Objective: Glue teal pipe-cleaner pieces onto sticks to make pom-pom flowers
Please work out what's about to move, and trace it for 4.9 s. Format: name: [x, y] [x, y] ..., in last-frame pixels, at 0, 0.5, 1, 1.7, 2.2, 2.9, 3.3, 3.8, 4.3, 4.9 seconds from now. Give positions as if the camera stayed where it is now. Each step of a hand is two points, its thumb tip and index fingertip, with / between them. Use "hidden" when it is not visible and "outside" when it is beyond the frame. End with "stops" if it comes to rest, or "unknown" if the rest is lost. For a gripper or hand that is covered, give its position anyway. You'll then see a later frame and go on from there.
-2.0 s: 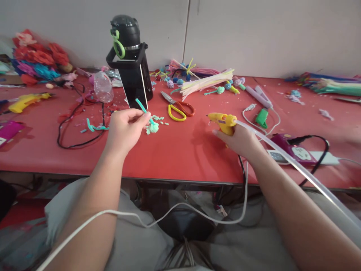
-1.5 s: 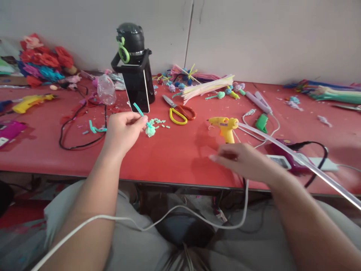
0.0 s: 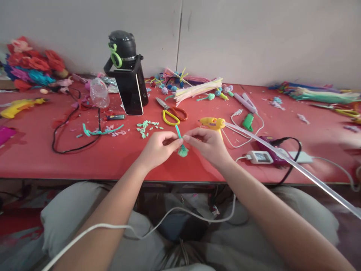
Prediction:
teal pipe-cleaner pom-pom flower: [182, 145] [182, 150] [180, 144] [177, 141] [177, 139] [177, 138] [178, 140] [179, 141] [168, 134] [165, 135]
left hand: [185, 140]/[179, 150] [187, 144]/[180, 152] [185, 139]/[179, 147] [181, 134]/[176, 140] [182, 133]/[177, 139] [180, 132]/[175, 139] [182, 134]/[177, 139] [184, 136]/[179, 141] [169, 127]/[167, 135] [167, 128]/[165, 135]
right hand: [184, 137]/[184, 139] [184, 143]/[185, 147] [186, 142]/[186, 146] [183, 140]/[184, 146] [183, 139]/[186, 147] [183, 142]/[185, 142] [182, 144]/[184, 144] [183, 143]/[185, 145] [207, 139]/[218, 151] [202, 133]/[208, 137]

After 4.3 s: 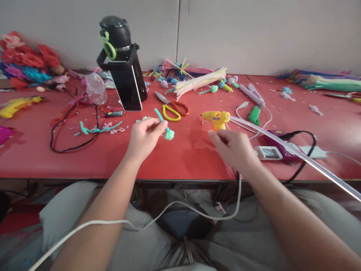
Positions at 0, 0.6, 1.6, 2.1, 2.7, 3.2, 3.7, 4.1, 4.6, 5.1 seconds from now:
teal pipe-cleaner pom-pom flower: [167, 130] [165, 131] [164, 131] [163, 131] [152, 123] [138, 118] [141, 122] [140, 124] [151, 129] [170, 137]
yellow hot glue gun with long glue stick: [218, 120] [213, 119] [197, 135] [197, 135] [212, 122] [215, 118] stops
small mint pipe-cleaner piece: hidden hidden hidden hidden hidden hidden hidden [155, 120] [158, 121] [187, 137]
left hand: [169, 123]/[167, 131] [166, 124]/[164, 132] [166, 122]/[162, 132] [165, 123]/[161, 132] [149, 116]/[149, 124] [136, 112]/[136, 119] [140, 116]/[139, 125] [140, 117]/[138, 125] [154, 122]/[151, 132] [173, 130]/[169, 140]
right hand: [209, 134]/[222, 147] [204, 128]/[211, 132] [188, 142]/[194, 149] [188, 142]/[188, 144] [201, 129]/[206, 133] [211, 141]/[237, 147] [158, 117]/[159, 119] [157, 121]/[158, 122] [161, 121]/[160, 121] [186, 134]/[190, 135]

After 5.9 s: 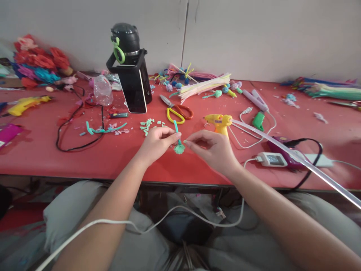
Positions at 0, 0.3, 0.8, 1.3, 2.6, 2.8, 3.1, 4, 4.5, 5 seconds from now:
teal pipe-cleaner pom-pom flower: [179, 142] [179, 144] [179, 144] [177, 138] [181, 137] [181, 137] [180, 136] [171, 133] [172, 134] [167, 133]
yellow hot glue gun with long glue stick: [220, 123] [220, 123] [220, 123] [220, 123] [220, 123] [220, 123] [220, 123] [220, 123] [220, 123] [198, 137]
left hand: [184, 134]/[178, 143] [186, 137]/[178, 146] [185, 136]/[179, 144] [183, 131]/[177, 140] [185, 131]/[180, 139] [185, 130]/[180, 139] [184, 129]/[179, 137] [174, 126]/[172, 134] [174, 127]/[171, 134] [169, 126]/[166, 133]
right hand: [186, 143]/[186, 143] [187, 144]/[184, 146] [186, 147]/[182, 149] [189, 143]/[187, 145] [186, 140]/[190, 146] [186, 141]/[190, 146] [190, 139]/[191, 139] [214, 142]/[223, 153] [210, 134]/[224, 139] [190, 144]/[194, 151]

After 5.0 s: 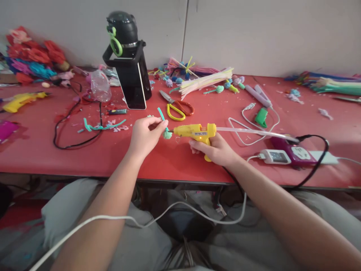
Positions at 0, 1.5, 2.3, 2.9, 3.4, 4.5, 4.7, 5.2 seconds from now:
teal pipe-cleaner pom-pom flower: [166, 129] [165, 129] [153, 123] [159, 130] [161, 131] [170, 132] stops
yellow hot glue gun with long glue stick: [199, 133] [199, 135] [223, 117] stops
small mint pipe-cleaner piece: hidden hidden hidden [166, 123] [177, 124] [193, 139] stops
left hand: [168, 122]/[166, 130] [167, 121]/[164, 131] [154, 116]/[153, 126] [160, 123]/[158, 132] [163, 124]/[159, 134] [172, 126]/[167, 135] stops
right hand: [190, 141]/[194, 148] [189, 143]/[185, 139] [215, 130]/[232, 136] [170, 123]/[169, 123] [180, 125]/[177, 122] [194, 141]/[190, 137] [193, 141]/[193, 140] [194, 138]/[196, 140]

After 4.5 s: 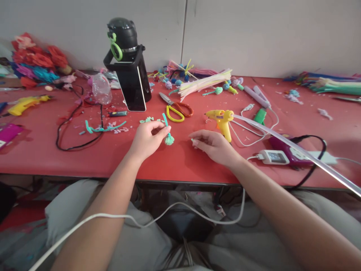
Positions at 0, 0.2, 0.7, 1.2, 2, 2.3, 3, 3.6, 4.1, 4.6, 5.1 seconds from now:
teal pipe-cleaner pom-pom flower: [169, 134] [169, 134] [169, 135] [169, 135] [174, 137] [179, 140] [180, 140] [178, 135] [182, 134] [183, 134] [177, 133]
left hand: [171, 128]/[166, 137] [171, 127]/[167, 137] [171, 128]/[166, 138] [171, 128]/[167, 137] [177, 130]/[172, 140] [183, 133]/[178, 142] [184, 133]/[178, 142] [181, 129]/[176, 137] [185, 130]/[180, 137] [186, 130]/[181, 136] [181, 127]/[177, 135]
right hand: [192, 142]/[189, 139] [191, 142]/[192, 141] [193, 140]/[195, 141] [192, 142]/[191, 141] [191, 141]/[187, 142] [190, 143]/[185, 140] [191, 145]/[189, 145] [193, 141]/[190, 142] [188, 137]/[189, 143] [188, 140]/[189, 146] [188, 140]/[199, 151]

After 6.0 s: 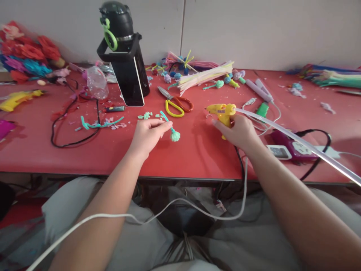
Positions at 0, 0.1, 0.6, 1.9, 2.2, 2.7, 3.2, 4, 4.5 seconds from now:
teal pipe-cleaner pom-pom flower: [173, 131] [173, 131] [169, 129] [169, 129] [168, 128] [163, 125] [137, 114] stops
yellow hot glue gun with long glue stick: [223, 112] [223, 113] [213, 126] [206, 134] [205, 135] [222, 120] [228, 114] [215, 115] [221, 103]
left hand: [174, 123]/[170, 131] [174, 123]/[167, 134] [171, 122]/[167, 129] [171, 121]/[168, 129] [169, 121]/[167, 128] [165, 117]/[162, 124] [137, 106]/[136, 113] [138, 109]/[136, 115] [137, 110]/[137, 115]
right hand: [213, 122]/[226, 128] [212, 121]/[223, 127] [201, 134]/[203, 141] [195, 141]/[197, 147] [195, 142]/[195, 145] [209, 127]/[209, 130] [221, 126]/[237, 128] [219, 126]/[228, 131] [222, 120]/[226, 129]

